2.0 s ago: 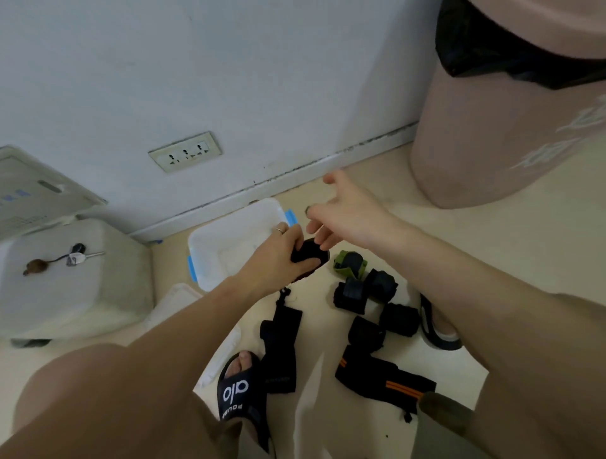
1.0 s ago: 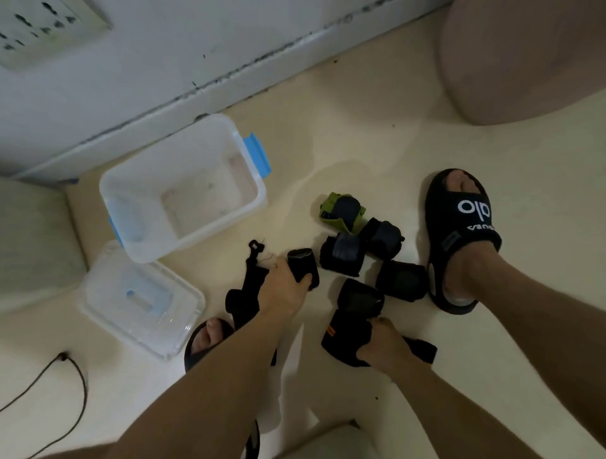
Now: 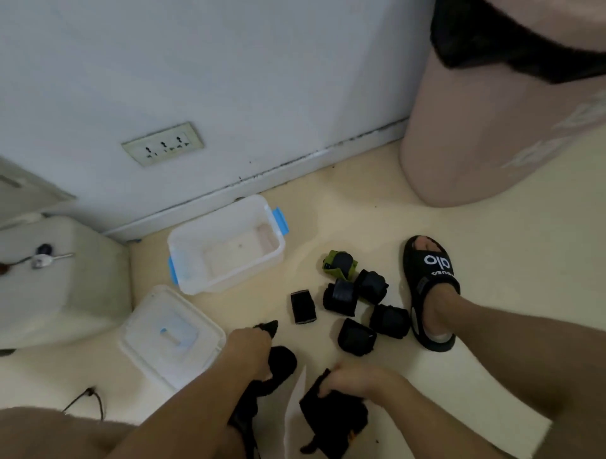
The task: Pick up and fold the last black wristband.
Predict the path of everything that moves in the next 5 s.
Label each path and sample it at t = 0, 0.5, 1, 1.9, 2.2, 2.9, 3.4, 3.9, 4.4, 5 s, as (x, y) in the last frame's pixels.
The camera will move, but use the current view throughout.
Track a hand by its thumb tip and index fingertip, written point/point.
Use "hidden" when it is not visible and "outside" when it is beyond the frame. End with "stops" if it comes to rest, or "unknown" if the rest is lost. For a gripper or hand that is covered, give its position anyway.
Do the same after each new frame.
plain black wristband strap: (273, 367) (265, 334) (286, 235) (285, 166) (281, 167) (288, 169) (277, 145) (270, 193) (278, 211) (271, 206)
black wristband with orange stripes: (334, 416) (374, 418) (373, 273) (341, 178) (339, 173) (341, 175) (316, 169) (313, 150) (312, 145) (281, 147)
left hand: (267, 369)/(259, 348) (248, 319)/(248, 317) (243, 233)/(273, 230) (284, 194)/(283, 153) (274, 192)/(275, 149) (288, 212)/(273, 171) (248, 110)/(281, 128) (269, 151)/(248, 140) (292, 157)/(285, 172) (256, 114)/(260, 137)
right hand: (318, 394)/(330, 394) (337, 322)/(322, 311) (360, 201)/(356, 195) (308, 159)/(313, 135) (316, 145)/(306, 144) (329, 132)/(315, 133) (309, 124)/(304, 119) (316, 96)/(307, 102) (314, 87)/(294, 100) (279, 127)/(267, 115)

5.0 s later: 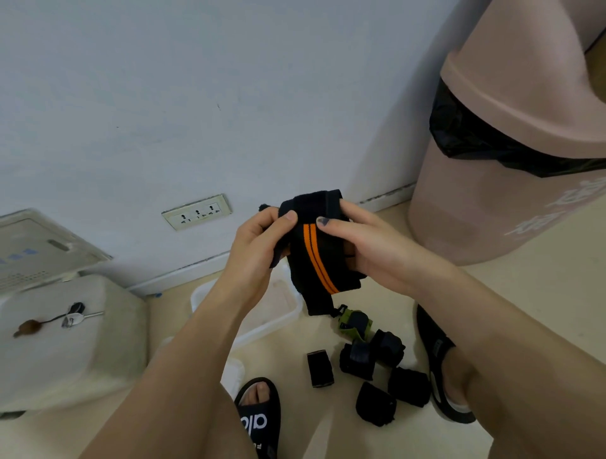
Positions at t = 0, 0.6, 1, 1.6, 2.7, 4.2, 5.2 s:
plain black wristband strap: (305, 284) (289, 261) (288, 255) (301, 269) (277, 244) (301, 271) (313, 268)
black wristband with orange stripes: (324, 246) (348, 242) (323, 305) (356, 259) (343, 262) (340, 244) (332, 279)
left hand: (297, 211)/(299, 228) (286, 221)/(297, 228) (302, 228)/(304, 228) (267, 248)/(294, 225) (264, 217)/(270, 227) (296, 232)/(305, 219) (312, 226)/(324, 219)
right hand: (317, 222)/(305, 209) (345, 228)/(322, 194) (334, 317)/(316, 311) (351, 239)/(337, 227) (340, 243)/(333, 213) (333, 224)/(323, 194) (311, 211)/(301, 207)

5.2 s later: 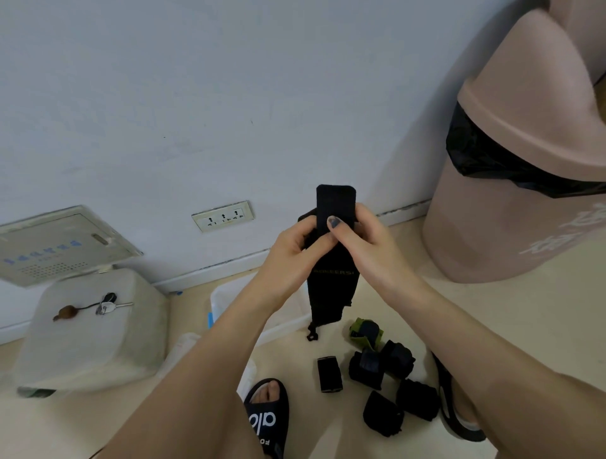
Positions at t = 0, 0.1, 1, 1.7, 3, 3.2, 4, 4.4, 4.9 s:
plain black wristband strap: (331, 268) (332, 269) (367, 271) (360, 279) (355, 288) (356, 288) (352, 288) (345, 289) (340, 291)
black wristband with orange stripes: (348, 279) (351, 281) (301, 207) (310, 217) (317, 221) (318, 221) (314, 216) (310, 213) (302, 211)
left hand: (332, 230)/(343, 225) (333, 230)/(339, 223) (300, 245)/(290, 177) (313, 222)/(304, 182) (301, 210)/(317, 191) (308, 209)/(319, 192) (315, 224)/(316, 192) (312, 224)/(311, 191) (301, 221)/(302, 191)
right hand: (332, 217)/(324, 213) (337, 216)/(321, 214) (356, 221)/(344, 228) (348, 227)/(333, 230) (336, 237)/(327, 248) (337, 239)/(328, 250) (334, 238)/(331, 255) (330, 241)/(350, 262) (324, 262)/(344, 252)

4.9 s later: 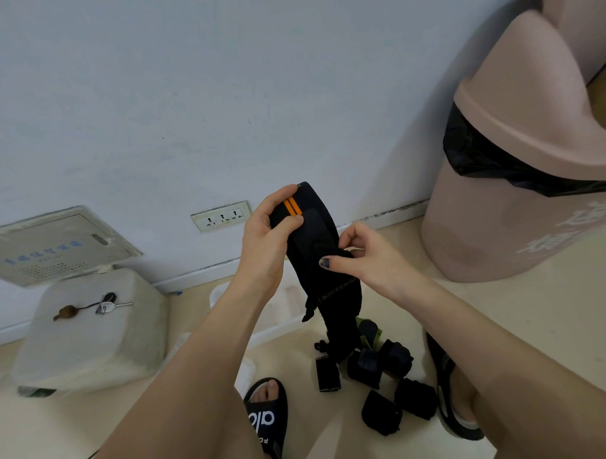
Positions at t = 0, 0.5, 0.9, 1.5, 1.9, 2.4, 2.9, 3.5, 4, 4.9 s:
plain black wristband strap: (336, 289) (331, 282) (331, 275) (329, 276) (335, 275) (336, 265) (328, 267) (333, 271) (334, 264) (336, 267)
black wristband with orange stripes: (298, 210) (305, 205) (331, 217) (334, 219) (350, 219) (364, 249) (377, 280) (306, 291) (366, 293) (330, 329)
left hand: (298, 220)/(298, 190) (296, 206)/(292, 183) (304, 219)/(304, 193) (301, 214)/(310, 199) (322, 219)/(310, 200) (316, 224)/(322, 217) (321, 235)/(329, 230) (314, 227)/(322, 228) (307, 235)/(318, 228) (325, 237)/(312, 219)
right hand: (320, 261)/(340, 250) (321, 259)/(325, 251) (319, 240)/(320, 247) (321, 247)/(315, 232) (332, 229)/(327, 216) (336, 223)/(332, 228) (344, 219)/(338, 215) (339, 236)/(343, 212) (350, 225)/(350, 209) (355, 226)/(352, 211)

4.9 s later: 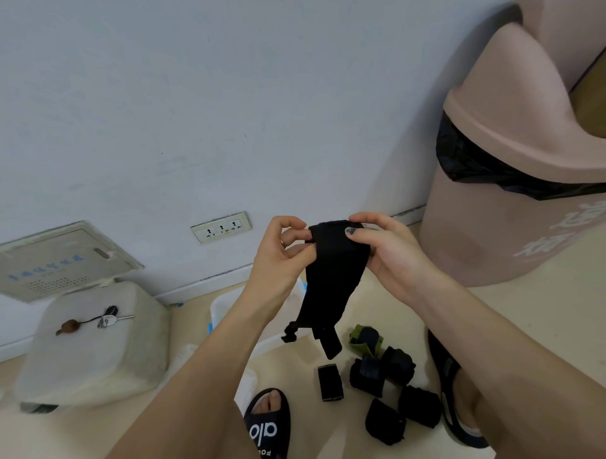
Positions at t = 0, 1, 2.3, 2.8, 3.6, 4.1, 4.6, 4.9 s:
plain black wristband strap: (331, 274) (334, 275) (316, 267) (320, 287) (325, 282) (318, 281) (333, 283) (325, 279)
black wristband with orange stripes: (327, 336) (335, 333) (320, 338) (325, 366) (333, 356) (311, 352) (348, 355) (317, 345)
left hand: (319, 246)/(307, 228) (310, 250)/(315, 234) (293, 217)/(292, 244) (288, 225)/(326, 241) (306, 238)/(316, 228) (307, 238)/(318, 232) (313, 242)/(323, 231) (311, 239)/(322, 237)
right hand: (349, 234)/(346, 220) (340, 250)/(339, 223) (330, 222)/(321, 230) (328, 230)/(320, 235) (330, 226)/(319, 233) (328, 220)/(315, 236) (328, 235)/(327, 236) (326, 239)/(324, 234)

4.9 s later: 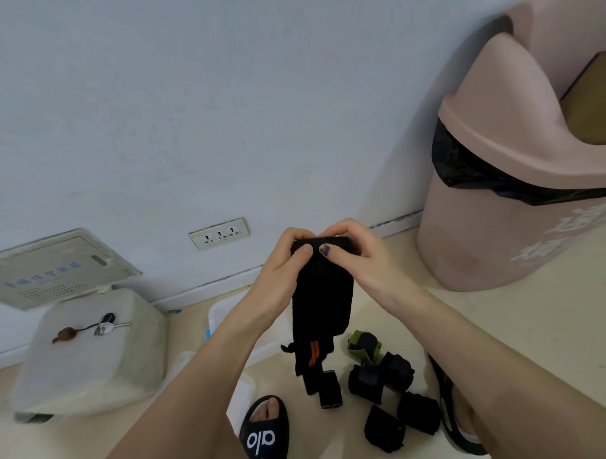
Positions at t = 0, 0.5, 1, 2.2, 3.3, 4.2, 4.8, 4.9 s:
black wristband with orange stripes: (313, 352) (349, 354) (322, 342) (345, 337) (319, 358) (309, 340) (309, 336) (313, 333)
left hand: (307, 246)/(318, 243) (309, 249)/(317, 237) (309, 254)/(315, 241) (307, 238)/(315, 239) (297, 246)/(304, 233) (309, 254)/(311, 237) (304, 244)/(310, 235) (303, 249)/(309, 232)
right hand: (323, 246)/(320, 241) (324, 247)/(320, 242) (321, 242)/(320, 243) (323, 248)/(318, 233) (328, 232)/(327, 209) (323, 229)/(317, 241) (320, 243)/(320, 233) (320, 243)/(319, 227)

